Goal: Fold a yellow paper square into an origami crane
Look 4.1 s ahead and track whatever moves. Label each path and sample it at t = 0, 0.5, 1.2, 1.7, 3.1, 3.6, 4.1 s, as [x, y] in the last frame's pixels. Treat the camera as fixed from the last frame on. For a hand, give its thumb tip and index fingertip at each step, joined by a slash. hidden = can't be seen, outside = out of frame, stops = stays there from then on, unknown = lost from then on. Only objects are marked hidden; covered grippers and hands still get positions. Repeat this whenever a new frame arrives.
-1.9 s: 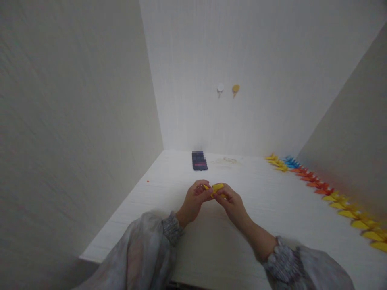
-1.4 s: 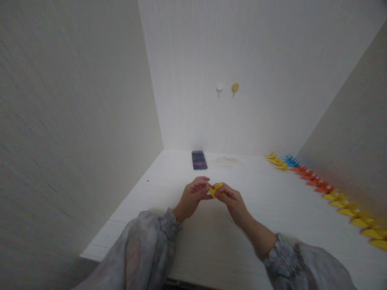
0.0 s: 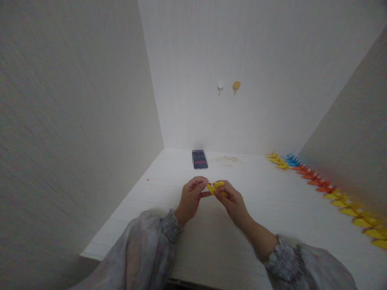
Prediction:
left hand: [206, 183]/[207, 181] [204, 180]/[206, 180] [208, 184]/[208, 184] [206, 183]/[207, 186] [211, 189]/[209, 187] stops

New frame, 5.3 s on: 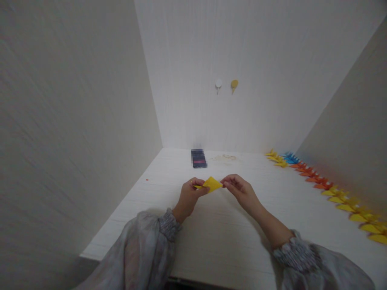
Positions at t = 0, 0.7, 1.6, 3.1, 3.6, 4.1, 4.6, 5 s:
right hand: [225, 183]/[223, 182] [220, 188]/[219, 193] [223, 188]/[221, 190] [226, 188]/[225, 190] [215, 190]/[217, 199] [218, 190]/[218, 198] [231, 186]/[230, 189] [212, 193]/[212, 197]

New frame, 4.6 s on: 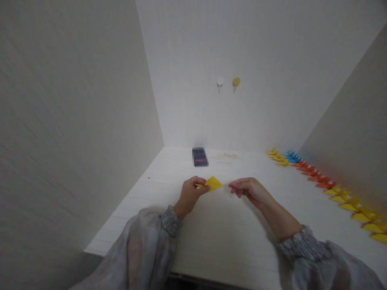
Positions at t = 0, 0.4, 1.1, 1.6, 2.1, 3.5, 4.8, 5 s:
yellow folded origami paper: [213, 184] [212, 182] [213, 183] [213, 183] [215, 187] [211, 187] [207, 187] [205, 186]
left hand: [210, 188]/[206, 185] [209, 186]/[205, 185] [212, 189]/[206, 188] [213, 189]/[206, 188] [214, 192]/[208, 189] [209, 186]/[209, 185] [205, 183]/[203, 175] [202, 181]/[203, 175]
right hand: [231, 184]/[230, 187] [213, 191]/[213, 195] [216, 188]/[214, 196] [218, 186]/[217, 196] [230, 176]/[226, 179] [215, 188]/[213, 188] [214, 191]/[208, 184] [214, 192]/[207, 184]

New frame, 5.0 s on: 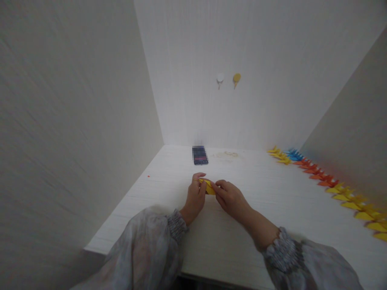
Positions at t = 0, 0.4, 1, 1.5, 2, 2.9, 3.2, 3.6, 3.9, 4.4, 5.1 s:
yellow folded origami paper: [208, 187] [208, 187] [209, 188] [214, 194] [214, 189] [214, 202] [213, 205] [212, 208] [212, 208] [212, 206] [212, 213]
left hand: [205, 181]/[205, 175] [202, 180]/[203, 175] [206, 180]/[203, 174] [212, 185]/[213, 186] [212, 184]/[215, 185] [219, 193]/[219, 197] [219, 196]/[220, 199] [220, 201]/[220, 204] [221, 202]/[219, 204] [220, 199]/[222, 199] [223, 206]/[222, 208]
right hand: [217, 193]/[209, 185] [218, 193]/[209, 184] [217, 194]/[208, 188] [215, 188]/[215, 185] [218, 185]/[216, 188] [222, 192]/[220, 186] [224, 195]/[222, 193] [224, 199]/[225, 201] [224, 197]/[225, 199] [224, 190]/[224, 193] [225, 205]/[224, 207]

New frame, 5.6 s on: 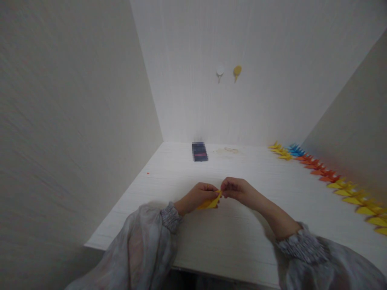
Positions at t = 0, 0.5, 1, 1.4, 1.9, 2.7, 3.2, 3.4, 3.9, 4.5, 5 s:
yellow folded origami paper: [211, 203] [212, 202] [213, 201] [215, 193] [215, 194] [205, 180] [206, 179] [205, 177] [209, 179] [210, 178] [209, 176]
left hand: [220, 194]/[221, 197] [221, 193]/[222, 196] [221, 193]/[222, 195] [225, 202]/[223, 193] [223, 199]/[225, 194] [207, 173]/[205, 173] [205, 172]/[203, 173] [203, 171]/[200, 172] [212, 176]/[205, 172] [207, 173]/[205, 169] [207, 172]/[204, 169]
right hand: [223, 194]/[223, 192] [222, 194]/[223, 189] [221, 192]/[224, 190] [221, 186]/[224, 185] [221, 185]/[224, 183] [209, 189]/[212, 183] [216, 182]/[213, 181] [217, 182]/[214, 180] [220, 179]/[219, 178] [223, 179]/[221, 174] [220, 181]/[218, 178]

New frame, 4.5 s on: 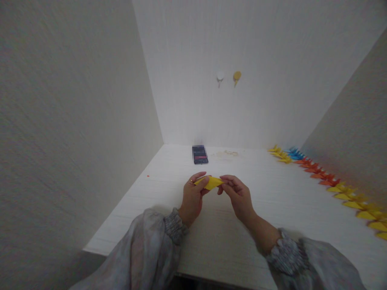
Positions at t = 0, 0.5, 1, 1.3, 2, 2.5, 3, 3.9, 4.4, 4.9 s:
yellow folded origami paper: [210, 183] [210, 181] [211, 182] [211, 182] [210, 183] [210, 185] [211, 186] [210, 189] [214, 196] [213, 196]
left hand: [208, 178]/[205, 173] [207, 177]/[204, 173] [209, 178]/[205, 175] [208, 177]/[204, 174] [211, 180]/[207, 176] [210, 180]/[206, 177] [210, 179]/[206, 178] [212, 182]/[209, 180] [216, 190]/[218, 189] [217, 192]/[215, 191]
right hand: [223, 184]/[221, 179] [220, 186]/[218, 183] [224, 182]/[219, 187] [223, 183]/[219, 190] [219, 183]/[216, 186] [220, 182]/[219, 192] [222, 180]/[221, 193] [216, 184]/[214, 188] [218, 188]/[216, 193] [217, 189]/[218, 187]

